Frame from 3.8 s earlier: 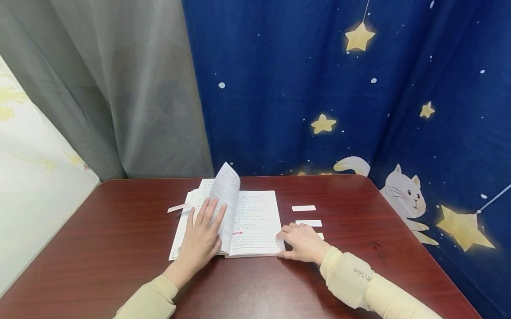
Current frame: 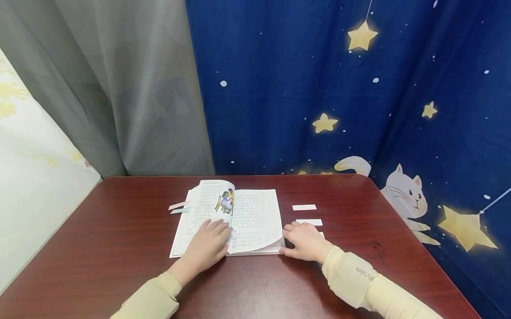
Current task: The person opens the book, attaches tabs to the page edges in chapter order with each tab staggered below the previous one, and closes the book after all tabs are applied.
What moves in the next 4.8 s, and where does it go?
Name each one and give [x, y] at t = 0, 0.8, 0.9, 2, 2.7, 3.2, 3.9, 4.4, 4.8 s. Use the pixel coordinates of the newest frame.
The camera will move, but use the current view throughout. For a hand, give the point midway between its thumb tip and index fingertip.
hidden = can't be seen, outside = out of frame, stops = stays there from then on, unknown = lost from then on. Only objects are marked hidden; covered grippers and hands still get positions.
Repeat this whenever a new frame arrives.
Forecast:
left hand: [225, 239] [239, 246] [239, 245] [226, 233] [217, 228] [236, 245] [237, 245] [232, 239] [220, 225]

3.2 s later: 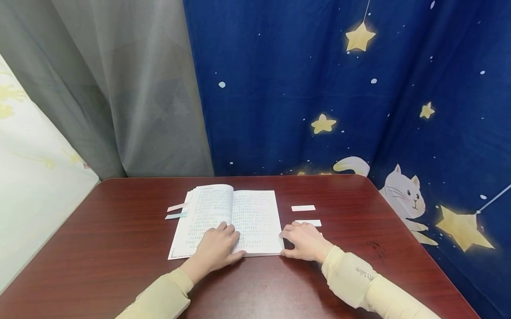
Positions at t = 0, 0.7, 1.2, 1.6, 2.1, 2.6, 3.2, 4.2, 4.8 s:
left hand: [235, 246] [236, 246] [230, 240] [219, 226] [215, 227] [232, 241] [235, 247] [217, 224] [210, 226]

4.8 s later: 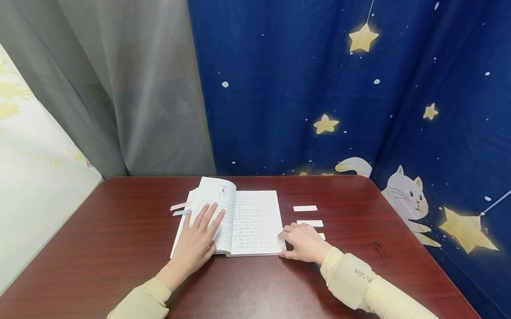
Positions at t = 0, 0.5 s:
left hand: [212, 227] [211, 239]
right hand: [276, 248] [270, 239]

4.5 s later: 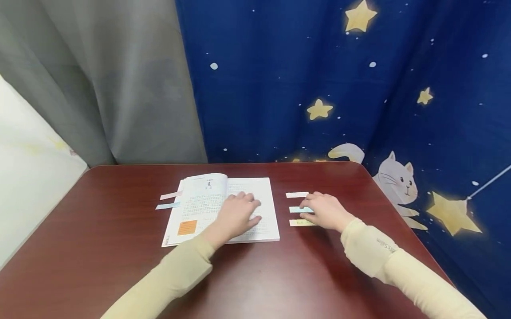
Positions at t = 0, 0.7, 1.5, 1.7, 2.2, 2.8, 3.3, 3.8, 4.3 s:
yellow sticky tab pad: [302, 222] [304, 223] [304, 223] [305, 222] [298, 216] [283, 215] [278, 214] stops
left hand: [254, 212] [286, 224] [287, 222] [287, 220] [281, 218] [264, 215] [261, 217] stops
right hand: [296, 214] [309, 224] [309, 224] [310, 224] [304, 217] [289, 217] [283, 212] [280, 214] [277, 219]

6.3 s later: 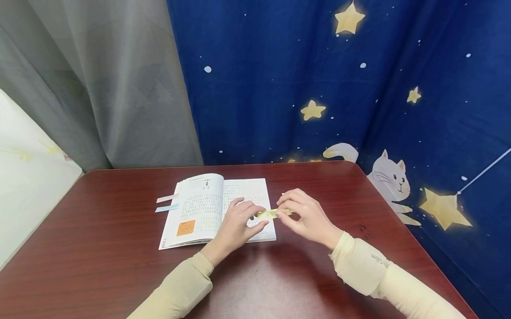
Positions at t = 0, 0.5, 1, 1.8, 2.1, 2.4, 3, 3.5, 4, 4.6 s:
yellow sticky tab pad: [269, 214] [265, 215] [264, 220] [306, 229] [309, 230] [311, 231] [302, 231] stops
single yellow sticky tab: [276, 213] [270, 214] [269, 212] [303, 199] [307, 199] [306, 199] [296, 193] [286, 193] [281, 202] [280, 208]
left hand: [261, 218] [259, 218] [258, 216] [291, 231] [293, 233] [294, 232] [283, 228] [249, 199] [256, 207] [260, 209]
right hand: [273, 215] [268, 221] [273, 218] [305, 199] [311, 199] [310, 199] [301, 193] [288, 191] [284, 202] [281, 206]

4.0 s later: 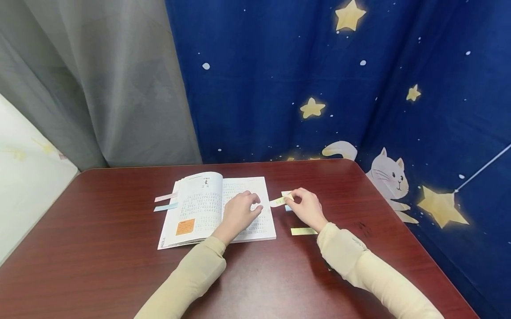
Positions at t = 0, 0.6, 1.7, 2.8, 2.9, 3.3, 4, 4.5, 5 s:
single yellow sticky tab: [280, 201] [280, 207] [277, 211] [270, 214] [270, 213] [270, 213] [276, 212] stops
left hand: [255, 206] [259, 208] [262, 220] [261, 222] [261, 222] [261, 223] [257, 229] [238, 222] [183, 242]
right hand: [283, 200] [280, 205] [279, 208] [267, 215] [267, 215] [267, 216] [274, 208] [279, 201] [264, 211]

